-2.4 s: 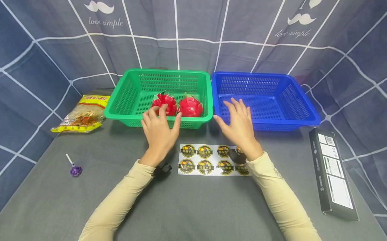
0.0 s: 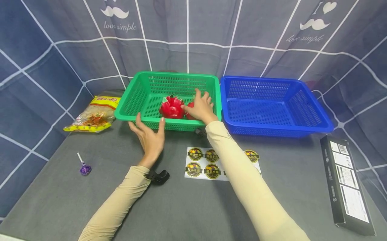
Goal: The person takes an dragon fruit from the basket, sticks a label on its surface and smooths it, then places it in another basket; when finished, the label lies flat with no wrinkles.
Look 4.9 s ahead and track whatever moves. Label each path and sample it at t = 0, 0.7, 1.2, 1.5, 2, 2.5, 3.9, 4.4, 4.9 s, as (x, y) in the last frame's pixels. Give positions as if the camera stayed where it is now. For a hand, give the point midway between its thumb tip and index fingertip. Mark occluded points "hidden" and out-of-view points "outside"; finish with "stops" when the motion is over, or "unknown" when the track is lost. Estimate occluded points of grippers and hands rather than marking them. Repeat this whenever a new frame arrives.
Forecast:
red dragon fruit with green tips: (192, 110) (192, 110) (192, 110) (192, 109) (192, 109) (191, 109) (195, 106) (197, 102) (199, 115)
right hand: (187, 95) (185, 104) (184, 106) (183, 110) (183, 110) (183, 110) (189, 97) (198, 91) (201, 103)

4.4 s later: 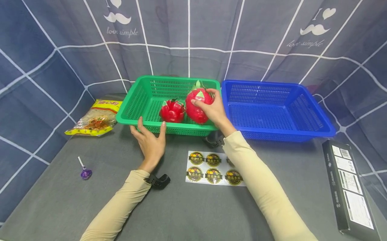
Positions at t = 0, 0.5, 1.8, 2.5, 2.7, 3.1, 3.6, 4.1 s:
red dragon fruit with green tips: (199, 105) (201, 118) (215, 206) (216, 214) stops
right hand: (199, 94) (203, 106) (221, 199) (220, 212) (222, 211) (224, 209) (226, 206) (230, 201)

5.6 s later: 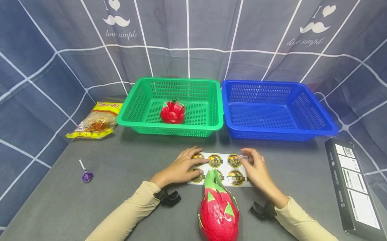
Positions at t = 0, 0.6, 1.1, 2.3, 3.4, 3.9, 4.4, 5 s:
red dragon fruit with green tips: (219, 214) (219, 214) (219, 214) (219, 214) (220, 216) (219, 219) (215, 210) (211, 171)
round black and gold label sticker: (235, 161) (235, 161) (234, 160) (234, 161) (232, 175) (234, 178) (238, 175) (237, 175)
right hand: (240, 155) (236, 156) (234, 158) (233, 160) (226, 171) (227, 175) (230, 170) (229, 169)

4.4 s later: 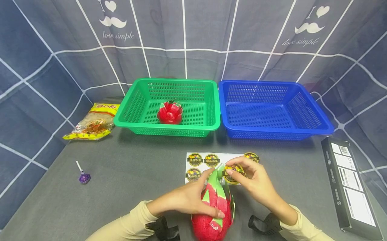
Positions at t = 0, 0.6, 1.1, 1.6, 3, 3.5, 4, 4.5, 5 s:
red dragon fruit with green tips: (213, 210) (208, 171) (207, 168) (206, 167) (206, 165) (208, 166) stops
round black and gold label sticker: (234, 173) (233, 173) (229, 175) (227, 177) (228, 170) (229, 169) (228, 170) stops
left hand: (219, 192) (199, 154) (198, 154) (197, 154) (196, 154) (197, 156) stops
right hand: (227, 170) (225, 169) (219, 172) (217, 175) (224, 162) (219, 168) (219, 165) (223, 160) (222, 160)

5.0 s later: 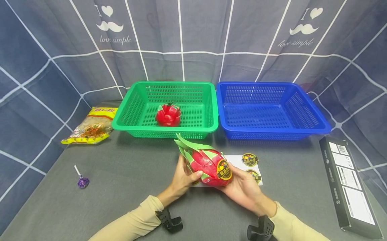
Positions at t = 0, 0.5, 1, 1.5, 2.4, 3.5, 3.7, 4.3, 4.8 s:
red dragon fruit with green tips: (209, 167) (212, 176) (213, 186) (213, 191) (214, 182) (234, 163) (242, 151) (255, 113) (242, 103)
round black and gold label sticker: (224, 171) (226, 188) (224, 199) (220, 212) (217, 202) (238, 183) (245, 174) (252, 129) (242, 114)
left hand: (197, 160) (200, 162) (200, 164) (204, 169) (205, 166) (207, 166) (209, 163) (229, 133) (231, 125)
right hand: (220, 161) (217, 169) (214, 177) (214, 183) (216, 176) (241, 157) (251, 147) (264, 105) (245, 91)

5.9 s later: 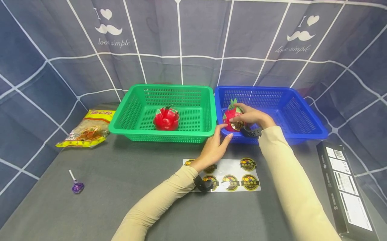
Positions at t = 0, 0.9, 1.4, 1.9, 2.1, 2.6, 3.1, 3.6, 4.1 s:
left hand: (229, 129) (228, 135) (217, 149) (186, 151) (161, 142) (134, 127) stops
right hand: (232, 111) (240, 104) (243, 103) (236, 112) (228, 118) (203, 140) (180, 147) (157, 131) (153, 102)

